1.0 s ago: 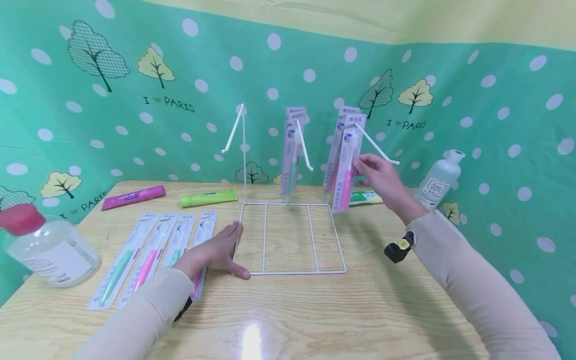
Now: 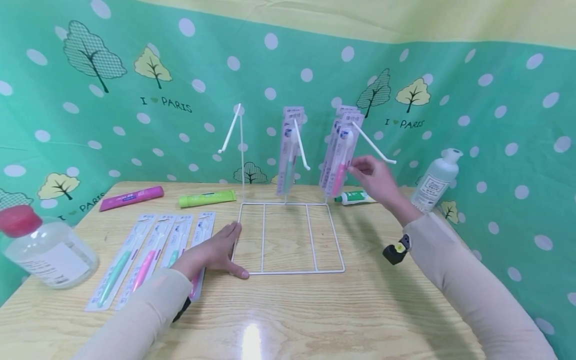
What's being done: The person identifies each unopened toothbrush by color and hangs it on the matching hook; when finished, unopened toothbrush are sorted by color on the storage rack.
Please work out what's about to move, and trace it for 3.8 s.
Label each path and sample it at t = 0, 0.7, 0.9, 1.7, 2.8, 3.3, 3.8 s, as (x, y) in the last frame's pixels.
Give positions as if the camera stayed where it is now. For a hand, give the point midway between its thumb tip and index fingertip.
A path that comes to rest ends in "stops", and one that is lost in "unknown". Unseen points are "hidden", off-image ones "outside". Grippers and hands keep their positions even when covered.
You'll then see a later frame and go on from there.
right hand: (348, 166) (349, 224) (344, 239) (333, 253) stops

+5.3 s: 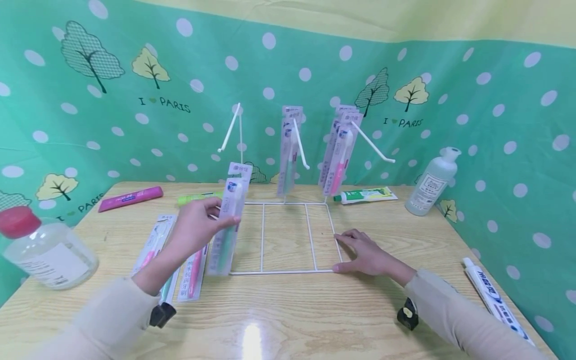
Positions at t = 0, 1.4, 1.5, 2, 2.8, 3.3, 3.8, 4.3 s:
packaged green toothbrush: (229, 219) (301, 214) (301, 215) (297, 190) (293, 165) (292, 160) stops
left hand: (230, 216) (301, 211) (300, 208) (288, 190) (285, 163) (283, 160) (260, 181) (194, 205)

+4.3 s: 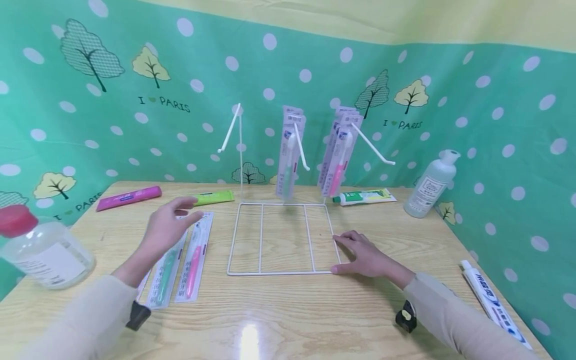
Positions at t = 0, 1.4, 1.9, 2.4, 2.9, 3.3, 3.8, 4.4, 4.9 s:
packaged pink toothbrush: hidden (145, 261) (146, 258) (160, 235) (217, 227) (275, 228) (342, 225) (376, 211) (379, 207)
left hand: (194, 205) (141, 254) (138, 244) (154, 221) (210, 217) (267, 226) (333, 228) (365, 217) (370, 210)

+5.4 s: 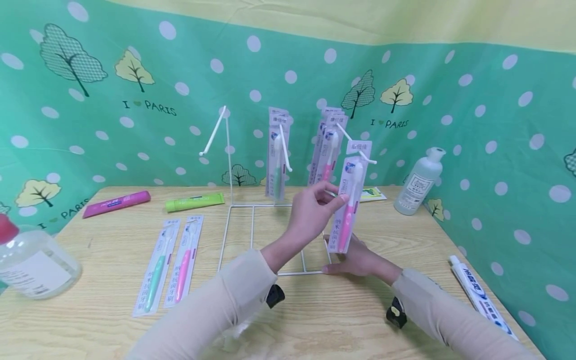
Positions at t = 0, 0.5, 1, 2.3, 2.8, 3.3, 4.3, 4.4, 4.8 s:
packaged pink toothbrush: (350, 197) (339, 181) (334, 170) (333, 162) stops
left hand: (343, 198) (333, 179) (327, 168) (304, 187) (253, 200) (193, 219) (150, 257) (150, 261) (153, 264)

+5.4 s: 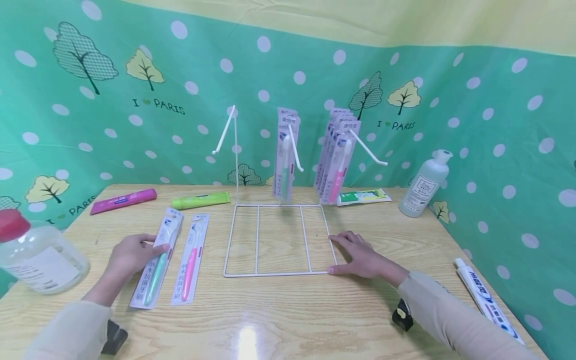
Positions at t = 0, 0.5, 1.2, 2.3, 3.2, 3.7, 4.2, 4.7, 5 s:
packaged green toothbrush: (159, 258) (175, 237) (245, 236) (298, 212) (291, 186) (289, 168) (287, 163) stops
left hand: (153, 247) (169, 222) (237, 234) (287, 221) (283, 188) (280, 172) (278, 168) (264, 186) (241, 202)

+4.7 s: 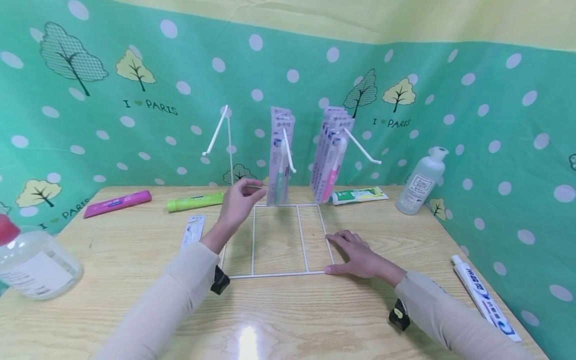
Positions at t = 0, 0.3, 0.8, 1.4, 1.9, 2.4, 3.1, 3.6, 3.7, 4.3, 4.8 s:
packaged pink toothbrush: (192, 237) (192, 237) (192, 237) (182, 262) (181, 262) (182, 250) (256, 236) (319, 232) (338, 227) (368, 207) (355, 197)
left hand: (259, 187) (236, 203) (185, 235) (179, 253) (182, 259) (185, 242) (251, 240) (309, 243) (325, 241) (357, 220) (347, 201)

